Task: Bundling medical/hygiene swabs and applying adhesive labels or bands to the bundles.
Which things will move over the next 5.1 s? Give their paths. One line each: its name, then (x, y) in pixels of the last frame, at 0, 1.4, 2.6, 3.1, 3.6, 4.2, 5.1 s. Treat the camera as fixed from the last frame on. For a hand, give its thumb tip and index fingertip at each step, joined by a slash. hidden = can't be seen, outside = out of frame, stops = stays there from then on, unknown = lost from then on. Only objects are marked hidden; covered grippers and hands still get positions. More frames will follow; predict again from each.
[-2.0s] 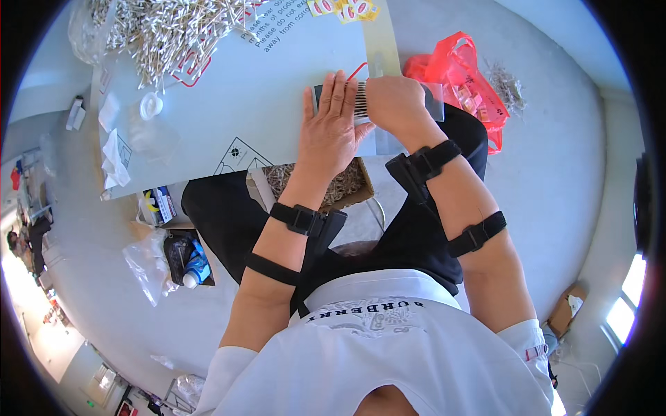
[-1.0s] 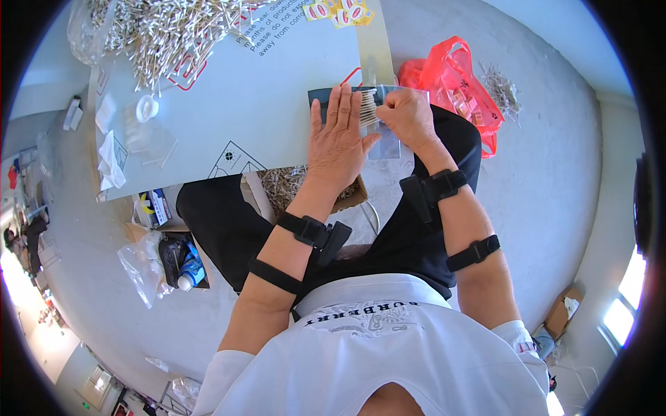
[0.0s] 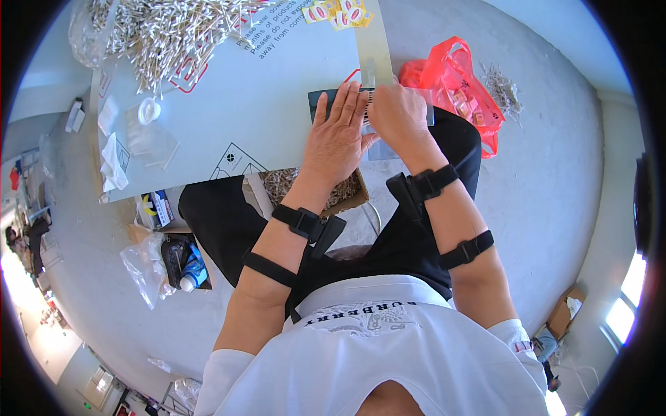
bunch of cotton swabs: (362, 107) (376, 103) stops
small clear plastic bag: (425, 104) (403, 105) stops
left hand: (375, 134)/(364, 93) (368, 92)/(350, 63) (371, 115)/(345, 84) (395, 129)/(370, 81) (393, 130)/(373, 82) (392, 146)/(371, 96) (388, 149)/(396, 112)
right hand: (375, 103)/(378, 105) (404, 97)/(396, 101) (401, 115)/(399, 122) (403, 94)/(395, 104) (401, 87)/(390, 94) (392, 115)/(393, 122) (398, 114)/(396, 122)

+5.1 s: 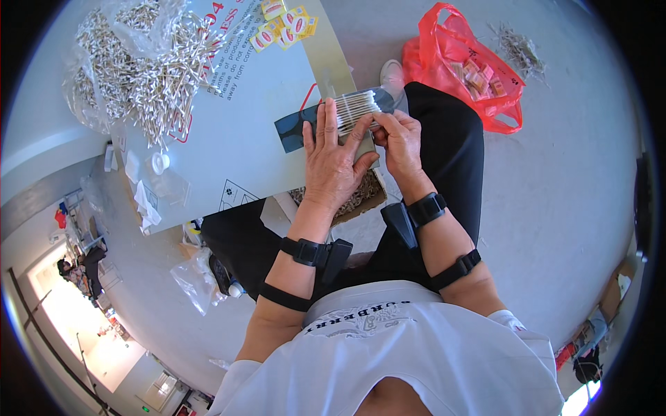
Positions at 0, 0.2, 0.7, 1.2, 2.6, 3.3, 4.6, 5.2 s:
yellow paper label: hidden hidden hidden hidden (309, 79) (340, 119) (352, 114) (354, 115)
left hand: (375, 154)/(372, 114) (376, 153)/(372, 115) (371, 148)/(338, 104) (362, 135)/(318, 99) (311, 87)/(305, 90) (337, 119)/(331, 116) (341, 140)/(334, 120) (364, 138)/(320, 103)
right hand: (378, 114)/(378, 123) (378, 111)/(381, 120) (382, 91)/(377, 105) (374, 86)/(366, 99) (379, 94)/(372, 99) (372, 94)/(368, 98) (378, 91)/(370, 100) (377, 88)/(372, 99)

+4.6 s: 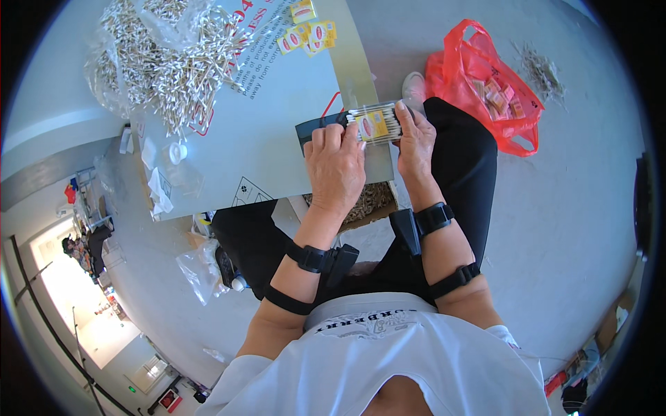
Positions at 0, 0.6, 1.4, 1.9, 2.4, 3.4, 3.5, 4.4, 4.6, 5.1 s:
loose bunch of cotton swabs: hidden hidden hidden (270, 114) (278, 136) (274, 125) (275, 125) (282, 129) stops
left hand: (359, 149)/(354, 129) (381, 150)/(342, 111) (225, 119)/(209, 114) (263, 138)/(257, 132) (249, 104)/(239, 94) (253, 128)/(240, 111) (258, 124)/(246, 108) unknown
right hand: (399, 104)/(390, 112) (398, 101)/(392, 111) (390, 115)/(395, 103) (292, 121)/(283, 101) (301, 135)/(294, 122) (303, 99)/(296, 87) (298, 103)/(291, 92) (309, 128)/(302, 114) (311, 126)/(305, 119) (307, 126)/(305, 118)

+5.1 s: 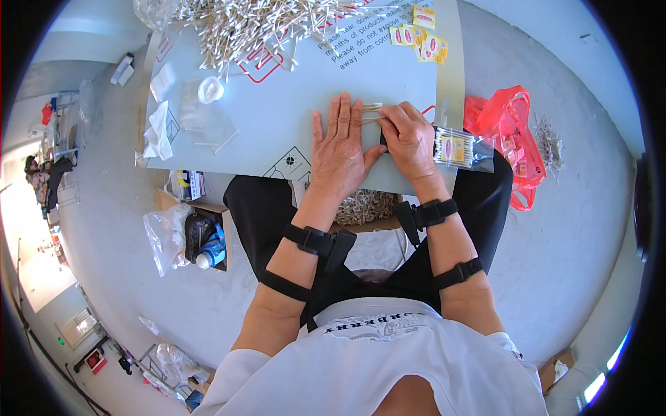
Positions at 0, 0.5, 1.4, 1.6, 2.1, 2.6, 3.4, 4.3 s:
right hand: (382, 121)/(385, 113) (380, 120)/(383, 112) (378, 120)/(384, 117) (380, 119)/(386, 114) (380, 119)/(385, 103) stops

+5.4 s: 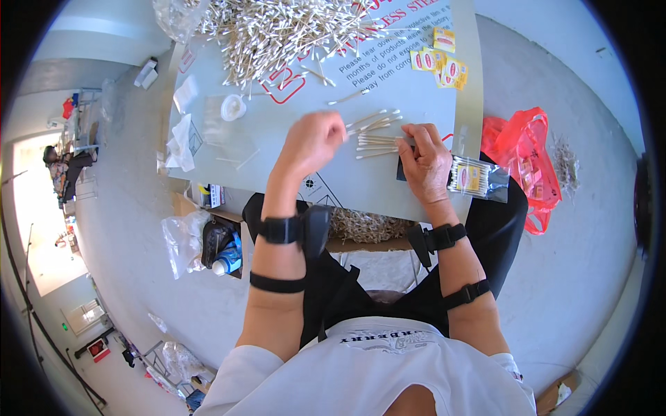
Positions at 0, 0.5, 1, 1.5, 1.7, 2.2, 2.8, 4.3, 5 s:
single cotton swab: hidden hidden hidden hidden (320, 132) (303, 157) stops
left hand: (336, 129)/(333, 129) (304, 75)/(307, 73) (331, 97)/(330, 94) (341, 108)/(339, 106) (319, 131)/(315, 130) (303, 156)/(300, 149) (381, 176)/(362, 125) (386, 174)/(361, 126) unknown

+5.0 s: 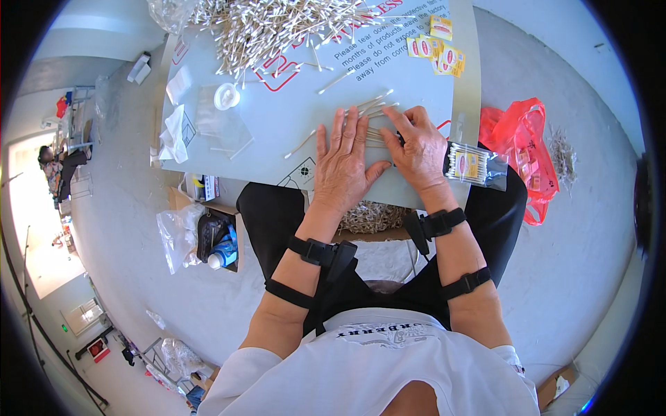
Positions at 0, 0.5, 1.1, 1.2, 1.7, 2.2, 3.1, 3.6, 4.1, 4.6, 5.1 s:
loose bunch of cotton swabs: (373, 133) (372, 132) (373, 132) (375, 131) (376, 132) (371, 132) (374, 133) (385, 135) (389, 132) (400, 145) (408, 148)
right hand: (386, 132)/(388, 110) (385, 135)/(389, 120) (384, 135)/(388, 122) (384, 135)/(388, 122) (385, 134)/(389, 124) (387, 134)/(389, 126) (389, 135)/(392, 126) (412, 121)/(413, 110) (435, 125)/(428, 106) (444, 127)/(433, 106) (452, 141)/(440, 120)

